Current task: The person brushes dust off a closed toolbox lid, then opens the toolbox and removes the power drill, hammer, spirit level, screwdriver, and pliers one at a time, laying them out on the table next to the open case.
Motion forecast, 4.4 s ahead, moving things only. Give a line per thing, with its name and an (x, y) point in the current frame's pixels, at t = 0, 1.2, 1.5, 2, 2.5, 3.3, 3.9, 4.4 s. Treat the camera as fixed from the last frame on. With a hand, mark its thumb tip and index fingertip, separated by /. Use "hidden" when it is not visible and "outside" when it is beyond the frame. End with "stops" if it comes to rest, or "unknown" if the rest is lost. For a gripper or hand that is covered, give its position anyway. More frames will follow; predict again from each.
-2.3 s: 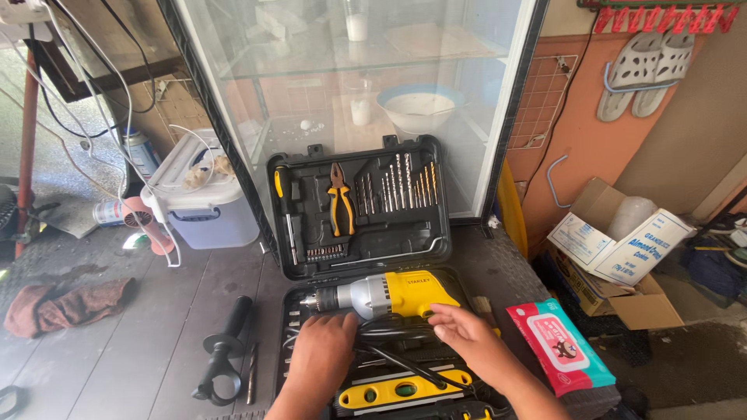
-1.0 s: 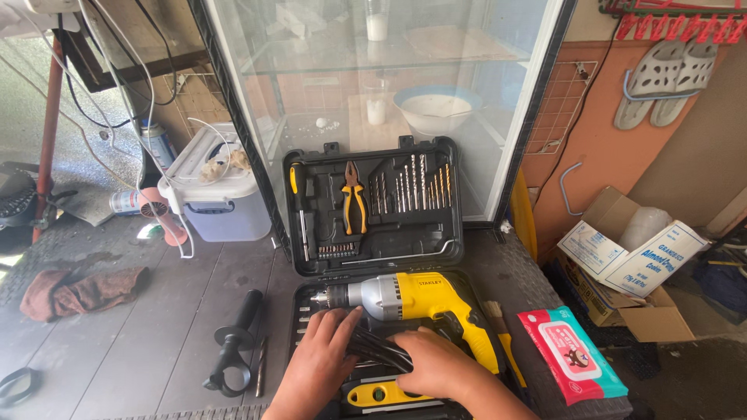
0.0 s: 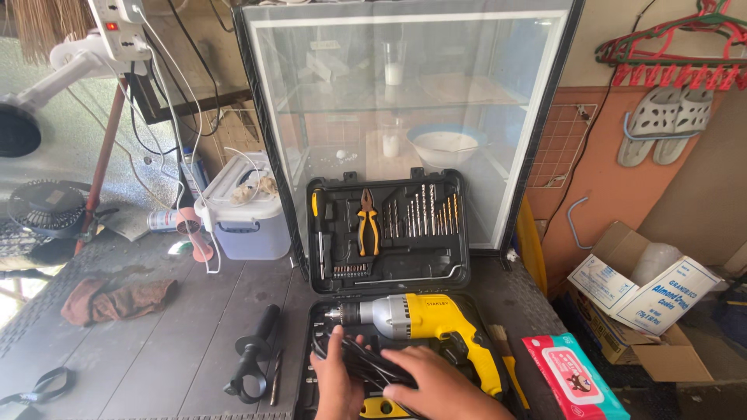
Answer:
yellow power drill with black cord: (418, 317) (416, 317) (415, 318) (414, 320) (420, 301) (399, 324) (367, 361) (386, 346)
left hand: (339, 327)/(335, 326) (346, 300)/(339, 304) (340, 298)/(324, 306) (333, 301)/(343, 310) (318, 304)/(305, 278) (297, 302)/(319, 276) (270, 316)/(304, 276) (275, 309)/(315, 280)
right hand: (393, 393)/(388, 352) (455, 350)/(469, 306) (455, 348)/(467, 301) (446, 337)/(455, 322) (463, 334)/(484, 295) (469, 377)/(493, 340) (464, 392)/(466, 378) (471, 370)/(481, 359)

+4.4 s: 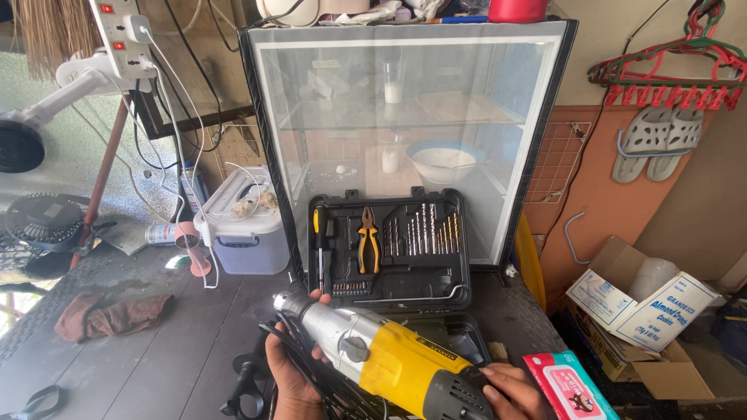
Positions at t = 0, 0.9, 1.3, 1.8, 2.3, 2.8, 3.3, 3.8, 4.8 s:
yellow power drill with black cord: (391, 364) (419, 330) (412, 335) (399, 337) (400, 341) (355, 337) (274, 329) (215, 331) (198, 351)
left hand: (279, 326)/(319, 295) (307, 327)/(327, 308) (304, 329)/(323, 311) (299, 335)/(329, 320) (307, 340)/(339, 349) (251, 349)/(286, 350) (162, 395)/(189, 377) outside/(129, 408) unknown
right hand: (478, 390)/(488, 380) (469, 347)/(473, 322) (464, 348)/(465, 332) (453, 341)/(443, 334) (456, 349)/(445, 345) (394, 342)/(390, 330) (301, 317)/(304, 289) (235, 316)/(230, 291) (222, 330)/(198, 304)

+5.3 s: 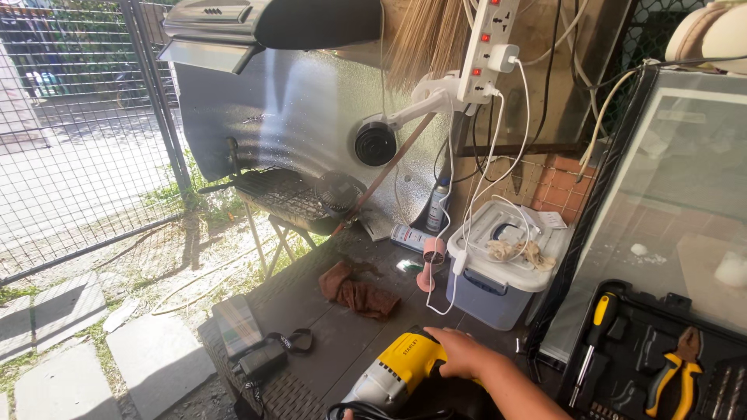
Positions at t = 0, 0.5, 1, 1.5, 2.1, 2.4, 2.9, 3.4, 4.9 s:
right hand: (441, 373)/(425, 328) (439, 374)/(421, 333) (446, 367)/(437, 331) outside outside outside outside outside outside

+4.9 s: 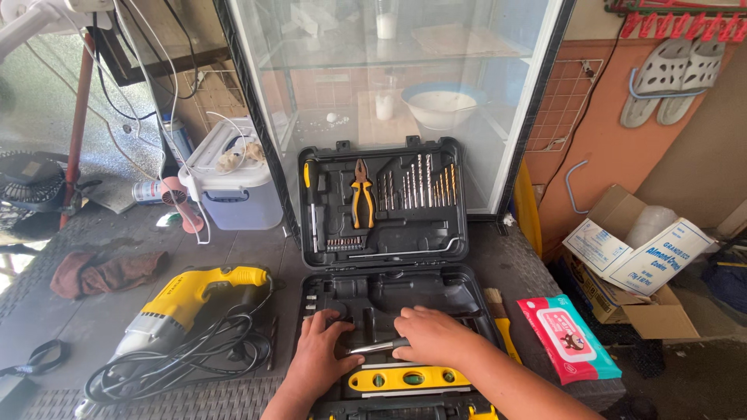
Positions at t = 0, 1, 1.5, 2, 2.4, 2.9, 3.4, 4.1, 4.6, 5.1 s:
claw hammer with black grip: (383, 346) (395, 335) (397, 334) (396, 339) (396, 341) (391, 336) (400, 323) (413, 295) (412, 324) (411, 328)
left hand: (360, 364)/(353, 325) (357, 363)/(350, 325) (358, 362)/(350, 325) (358, 365)/(349, 332) (354, 369)/(346, 337) (353, 368)/(343, 336) (352, 343)/(340, 314) (353, 317)/(354, 301) (349, 332)/(351, 321) (346, 333)/(349, 325)
right hand: (400, 359)/(409, 338) (438, 325)/(434, 317) (442, 319)/(432, 314) (446, 321)/(435, 320) (447, 320)/(436, 322) (435, 313)/(426, 316) (460, 298)/(448, 299) (487, 292)/(479, 289) (485, 311)/(472, 309) (483, 314)/(466, 312)

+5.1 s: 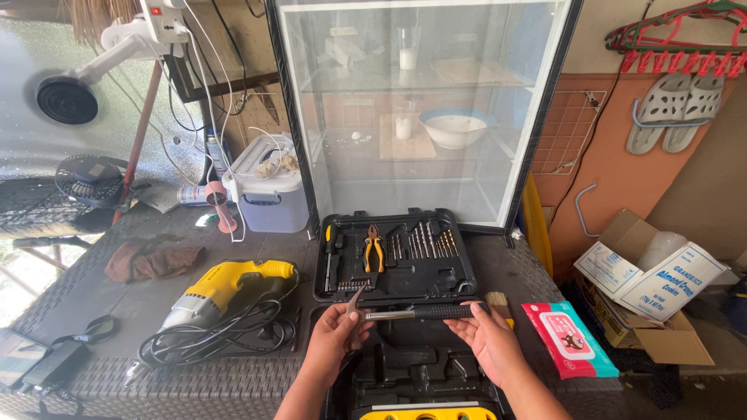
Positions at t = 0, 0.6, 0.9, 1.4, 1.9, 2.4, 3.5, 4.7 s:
claw hammer with black grip: (411, 314) (405, 307) (403, 302) (342, 300) (269, 300) (244, 300) (241, 290) (241, 290)
left hand: (353, 314)/(357, 309) (350, 307)/(355, 305) (349, 305)/(352, 302) (296, 324)/(298, 322) (241, 329)/(239, 331) (213, 320)/(216, 324) (302, 289)/(279, 268) (323, 293)/(305, 277)
right hand: (477, 305)/(462, 305) (471, 298)/(457, 300) (468, 292)/(455, 294) (394, 269)/(386, 267) (301, 262)/(290, 257) (266, 266)/(257, 270) (362, 271)/(345, 269) (459, 272)/(466, 255)

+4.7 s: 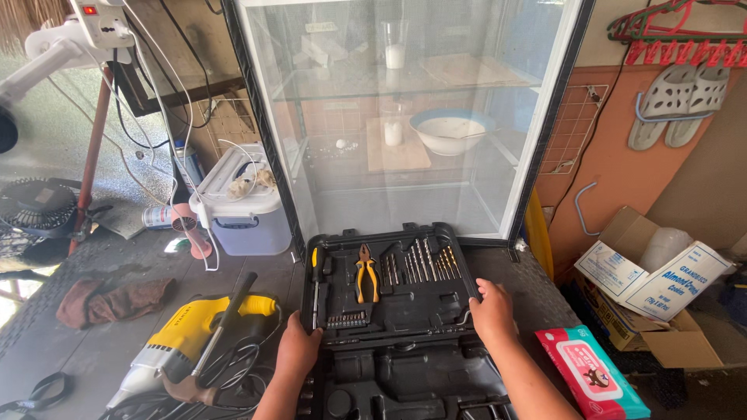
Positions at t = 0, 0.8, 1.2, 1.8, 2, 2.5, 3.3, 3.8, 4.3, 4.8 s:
black plastic tool case: (397, 342) (394, 339) (394, 307) (393, 298) (391, 295) (390, 292) (393, 285) stops
left hand: (318, 329)/(297, 310) (301, 328)/(296, 305) (302, 297)/(296, 272) (311, 289)/(302, 268) (312, 287)/(303, 266) (312, 283)/(302, 264) (330, 309)/(320, 278) (364, 402)/(365, 376) (374, 404)/(366, 380) (374, 405)/(361, 387)
right hand: (471, 297)/(477, 277) (473, 294)/(478, 280) (480, 262)/(486, 247) (470, 263)/(475, 245) (466, 258)/(470, 240) (464, 253)/(469, 236) (463, 283)/(474, 256) (459, 389)/(449, 369) (468, 389)/(471, 382) (466, 388)/(474, 383)

